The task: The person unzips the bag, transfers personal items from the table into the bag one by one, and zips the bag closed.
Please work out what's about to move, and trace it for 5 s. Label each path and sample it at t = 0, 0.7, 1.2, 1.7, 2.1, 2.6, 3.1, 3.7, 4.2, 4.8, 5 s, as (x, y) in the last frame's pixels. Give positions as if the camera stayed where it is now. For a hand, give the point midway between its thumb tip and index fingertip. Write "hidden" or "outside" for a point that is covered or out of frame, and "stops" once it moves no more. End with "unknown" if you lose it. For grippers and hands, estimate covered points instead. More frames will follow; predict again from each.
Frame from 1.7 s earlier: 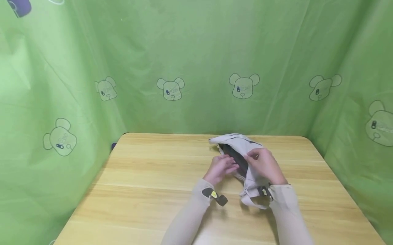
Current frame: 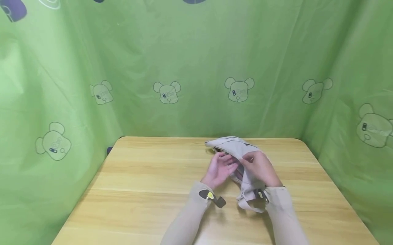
light grey zippered shoulder bag: (242, 158) (242, 159) (247, 166) (247, 166) (247, 166) (245, 166) (237, 164) (223, 162) (219, 161) (217, 160) (213, 160)
left hand: (239, 153) (233, 156) (208, 147) (212, 137) (223, 140) (220, 147) (210, 155) (195, 173) (193, 177) stops
right hand: (249, 160) (250, 160) (273, 156) (287, 171) (281, 173) (277, 171) (270, 164) (254, 154) (249, 150) (231, 143) (218, 152)

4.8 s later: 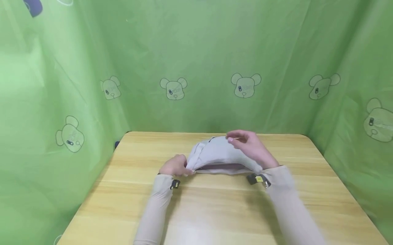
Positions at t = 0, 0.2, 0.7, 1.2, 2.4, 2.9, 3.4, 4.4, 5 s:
right hand: (237, 138) (224, 146) (209, 166) (205, 174) stops

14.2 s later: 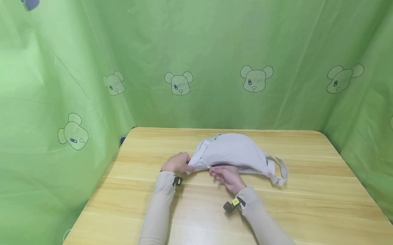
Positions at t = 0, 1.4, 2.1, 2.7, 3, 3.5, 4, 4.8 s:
right hand: (220, 168) (223, 168) (226, 167) (223, 163) (223, 164) (224, 164) (225, 164) (227, 164)

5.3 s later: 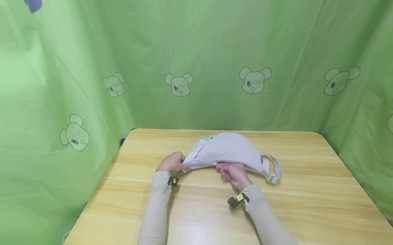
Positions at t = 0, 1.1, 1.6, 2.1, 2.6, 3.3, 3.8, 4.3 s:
right hand: (228, 165) (229, 164) (231, 164) (232, 164) (233, 164) (235, 164) stops

